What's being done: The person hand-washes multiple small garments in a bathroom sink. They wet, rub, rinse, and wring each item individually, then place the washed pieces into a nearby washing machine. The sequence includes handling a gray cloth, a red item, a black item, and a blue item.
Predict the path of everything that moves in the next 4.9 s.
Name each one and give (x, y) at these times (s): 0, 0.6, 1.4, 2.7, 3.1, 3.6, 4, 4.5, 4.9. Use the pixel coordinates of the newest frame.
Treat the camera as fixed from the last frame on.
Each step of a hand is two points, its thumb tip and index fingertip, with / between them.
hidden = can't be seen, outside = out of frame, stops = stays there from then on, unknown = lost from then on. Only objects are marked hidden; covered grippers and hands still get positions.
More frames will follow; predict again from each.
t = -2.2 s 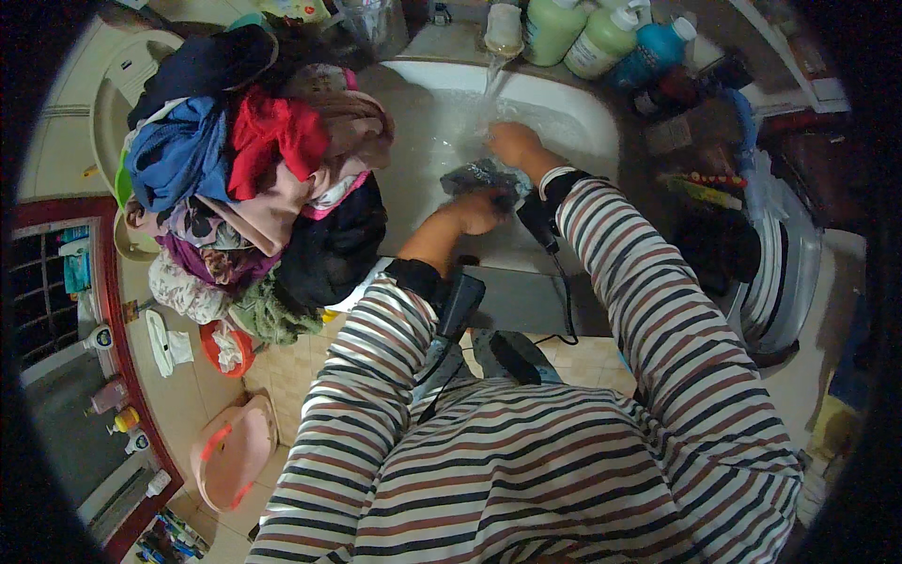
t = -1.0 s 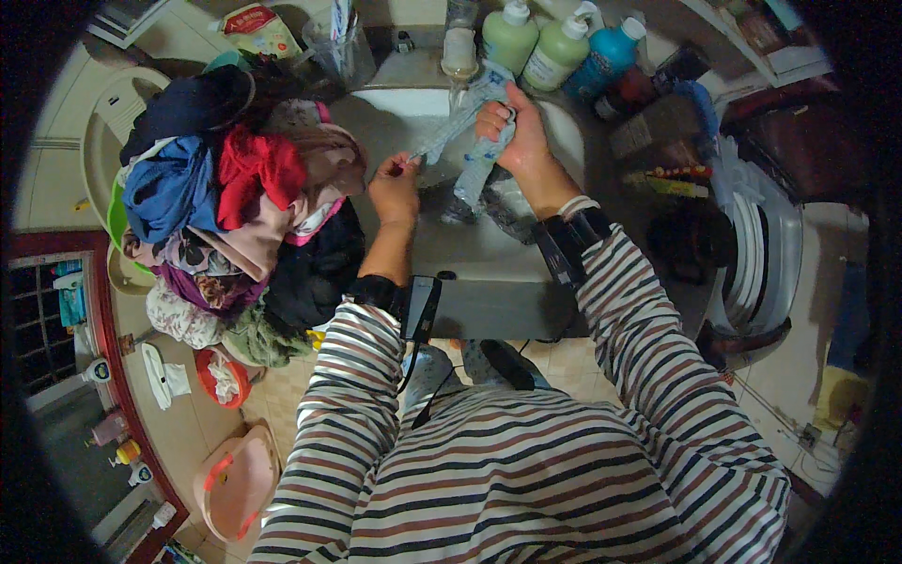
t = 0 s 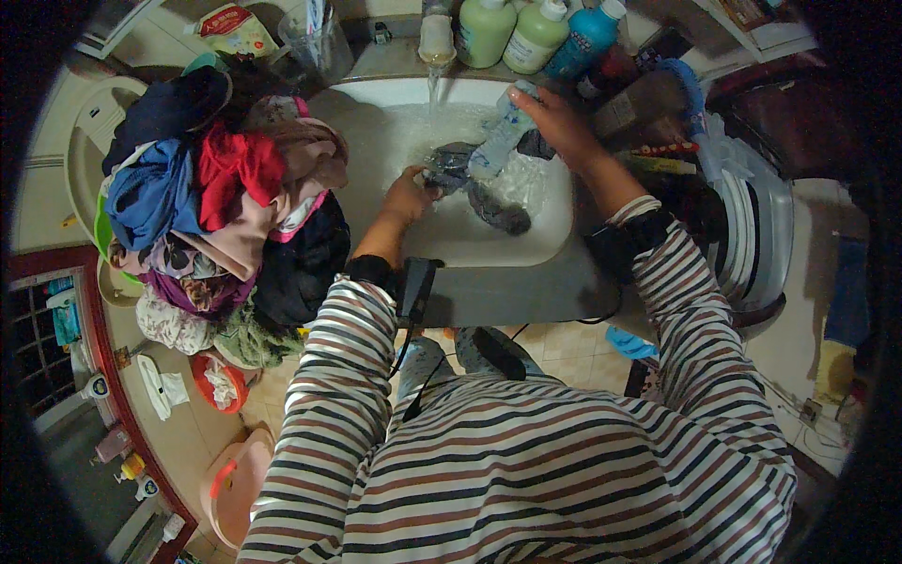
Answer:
gray and light blue cloth: (486, 158) (487, 158) (467, 131) (480, 140) (500, 191) (460, 190) (447, 174) (506, 185) (776, 256)
left hand: (440, 195)/(421, 174) (473, 159)/(466, 145) (446, 168)/(435, 154) (470, 140)/(449, 103) (506, 227)/(510, 178) (428, 117)/(448, 114) (451, 133)/(465, 125) (435, 173)/(428, 173) (397, 253)/(409, 243)
right hand: (513, 94)/(509, 95) (504, 103)/(492, 117) (487, 92)/(475, 96) (507, 149)/(509, 141) (499, 163)/(482, 162) (473, 171)/(451, 182) (447, 203)/(465, 198) (518, 212)/(528, 183) (799, 283)/(795, 269)

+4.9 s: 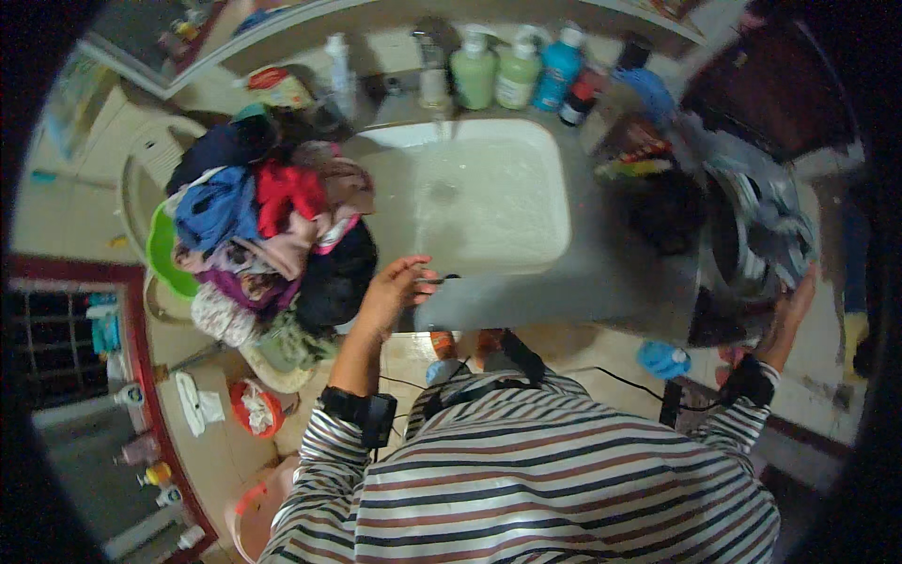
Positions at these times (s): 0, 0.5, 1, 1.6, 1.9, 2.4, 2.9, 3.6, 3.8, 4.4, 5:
left hand: (417, 267)/(428, 259) (347, 279)/(359, 267) (373, 294)/(386, 285) (379, 314)/(393, 306) (379, 312)/(393, 303) (369, 308)/(384, 300) (368, 305)/(383, 295) (366, 308)/(379, 300) (366, 312)/(381, 305) stops
right hand: (805, 257)/(800, 245) (770, 184)/(772, 171) (455, 213)/(457, 210) (463, 198)/(452, 192) (460, 195)/(455, 191) (472, 161)/(464, 149) (425, 76)/(416, 35) (465, 217)/(473, 208) (456, 204)/(465, 199) (457, 186)/(463, 190) (428, 241)/(430, 234)

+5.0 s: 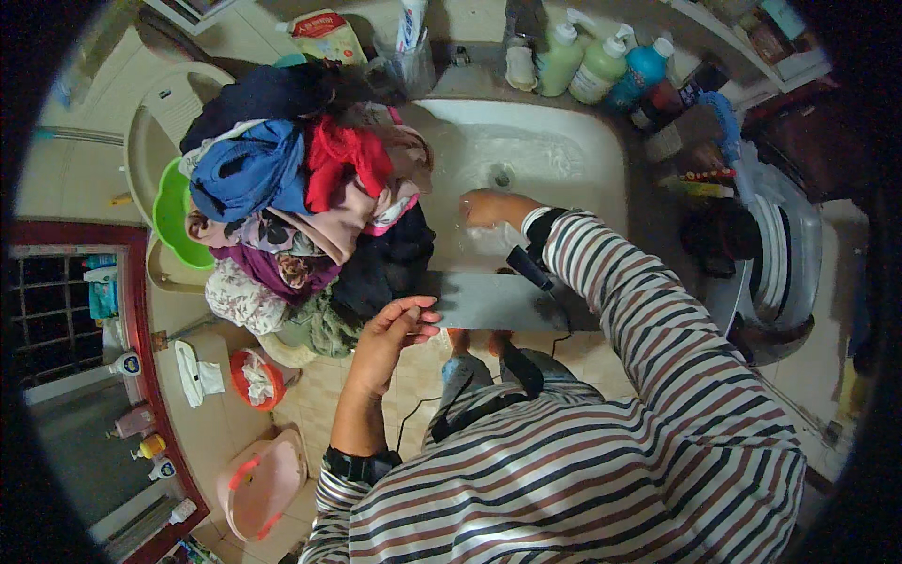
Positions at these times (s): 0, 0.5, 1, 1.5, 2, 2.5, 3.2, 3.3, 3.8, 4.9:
red garment: (345, 159) (345, 159) (345, 159) (345, 159) (320, 137) (497, 155) (458, 224) (435, 211) (359, 170) (425, 179)
small black garment: hidden hidden hidden hidden hidden hidden hidden hidden (293, 112) (332, 99)
blue garment: (249, 172) (249, 172) (249, 172) (249, 172) (264, 161) (260, 154) (240, 161) (237, 157) (232, 166) (264, 164)
left hand: (414, 309)/(428, 302) (415, 313)/(429, 304) (400, 308)/(416, 298) (386, 318)/(403, 307) (280, 142)/(245, 77) (237, 127)/(219, 118) (179, 146)/(181, 151) (173, 155)/(180, 158) (156, 170)/(179, 157) (212, 176)/(188, 167)
right hand: (470, 225)/(471, 218) (542, 193)/(538, 181) (432, 170)/(422, 140) (337, 194)/(349, 132) (329, 132)/(333, 126) (586, 88)/(509, 76) (441, 128)/(391, 159) (404, 129)/(369, 144) (290, 134)/(312, 125) (380, 79)/(389, 110)

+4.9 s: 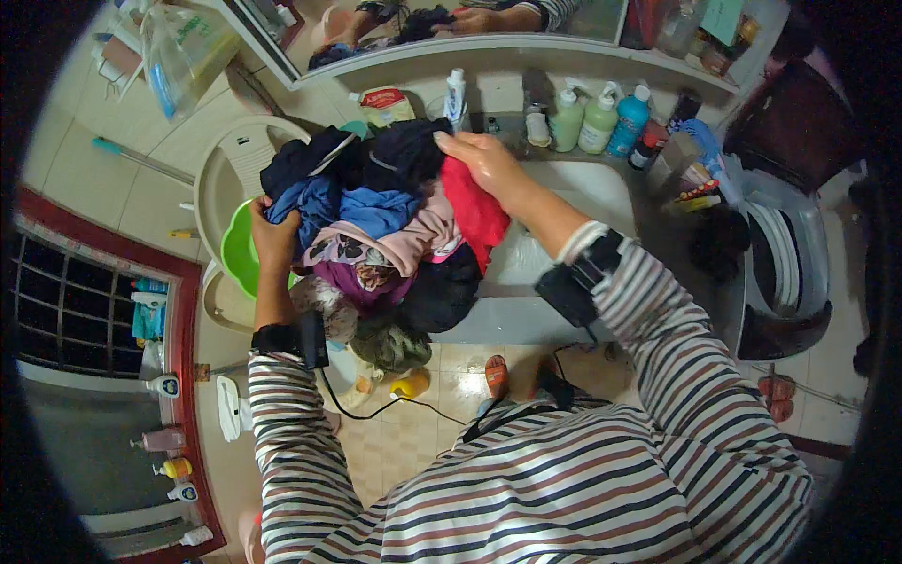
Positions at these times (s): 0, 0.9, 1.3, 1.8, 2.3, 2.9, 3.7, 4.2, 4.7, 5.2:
red garment: (475, 209) (660, 247) (628, 263) (635, 275) (648, 297) (641, 311) (605, 291) (559, 293) stops
small black garment: (406, 152) (629, 186) (577, 209) (567, 240) (576, 272) (579, 278) (588, 243) (530, 277) (529, 288) (527, 284)
left hand: (293, 211)/(271, 201) (294, 207)/(277, 168) (463, 291)/(464, 228) (520, 253)/(522, 251) (533, 255)/(525, 250) (544, 297)/(534, 292) (571, 312)/(566, 257) (544, 319)/(533, 278) (541, 339)/(531, 295) (539, 331)/(529, 292)
right hand: (440, 139)/(446, 162) (674, 161)/(658, 174) (628, 176)/(615, 209) (629, 209)/(622, 230) (634, 250)/(622, 260) (620, 269)/(615, 274) (616, 238)/(609, 243) (547, 234)/(550, 240) (532, 237)/(535, 231) (544, 221)/(545, 229)

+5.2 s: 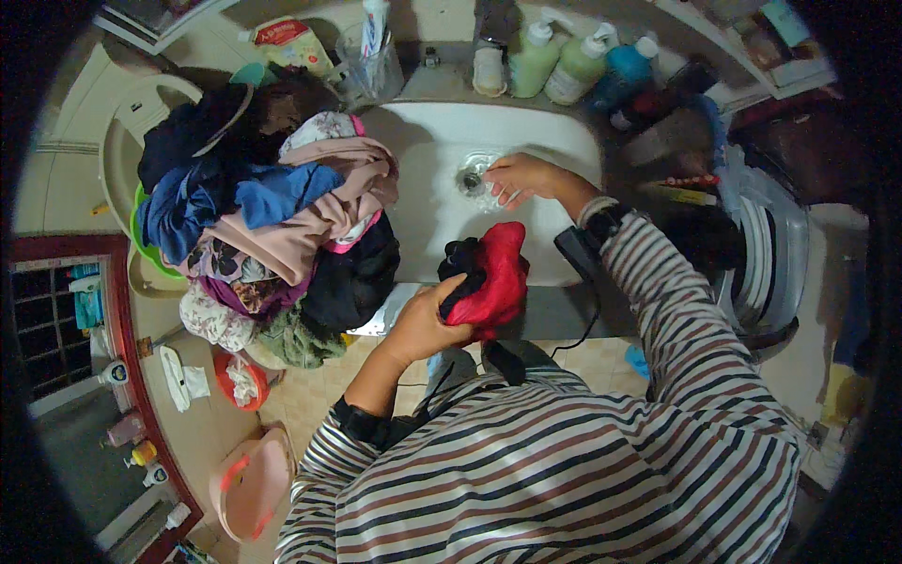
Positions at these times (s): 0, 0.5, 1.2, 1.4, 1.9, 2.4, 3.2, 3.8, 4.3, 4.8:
red garment: (493, 278) (523, 293) (501, 304) (502, 307) (495, 309) (493, 301) (477, 274) (487, 276) (497, 298) (524, 240)
small black garment: (459, 266) (459, 230) (454, 251) (454, 251) (452, 251) (452, 250) (454, 253) (454, 252) (455, 249) (460, 185)
left hand: (470, 327)/(462, 274) (472, 279)/(457, 234) (468, 291)/(459, 255) (466, 289)/(456, 256) (468, 290)/(459, 258) (466, 291)/(458, 258) (467, 297)/(459, 259) (464, 296)/(458, 260) (470, 279)/(460, 255) (483, 198)/(471, 192)
right hand: (490, 178)/(491, 185) (531, 223)/(529, 209) (523, 172)/(516, 164) (521, 110)/(503, 109) (509, 26)/(496, 54) (469, 115)/(464, 136) (501, 194)/(478, 181) (501, 199)/(471, 190) (513, 86)/(490, 94) (501, 2)/(480, 24)

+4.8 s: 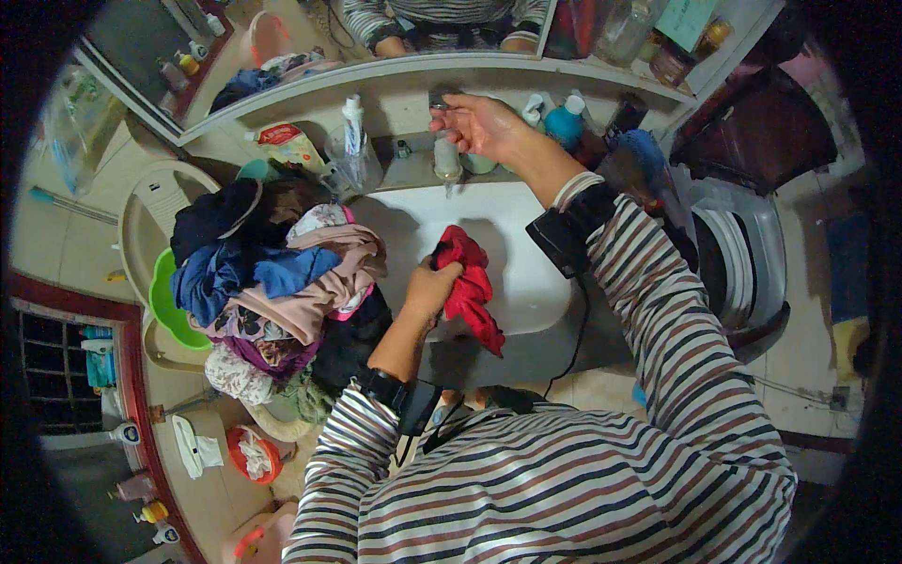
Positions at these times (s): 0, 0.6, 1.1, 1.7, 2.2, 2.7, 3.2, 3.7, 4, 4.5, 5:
red garment: (469, 283) (478, 245) (503, 244) stops
small black garment: (438, 257) (437, 259) (448, 260) (448, 254) (427, 271) (447, 256) (434, 288) (441, 259) (419, 268) (444, 262) (420, 274)
left hand: (457, 265)/(448, 262) (458, 264)/(444, 247) (430, 247)/(425, 240) (404, 278)/(404, 283) (399, 255)/(422, 251) (402, 257)/(402, 257) (390, 264)/(413, 260) (403, 266)/(416, 261) (401, 262)/(417, 254) (424, 252)/(440, 244) (401, 266)/(419, 260)
right hand: (447, 97)/(434, 119) (449, 222)/(452, 222) (459, 224)/(465, 229) (467, 232)/(478, 213) (411, 271)/(414, 262) (479, 213)/(479, 205) (416, 278)/(413, 267) (456, 217)/(460, 219) (417, 263)/(416, 253) (438, 220)/(442, 229) (419, 269)/(417, 255)

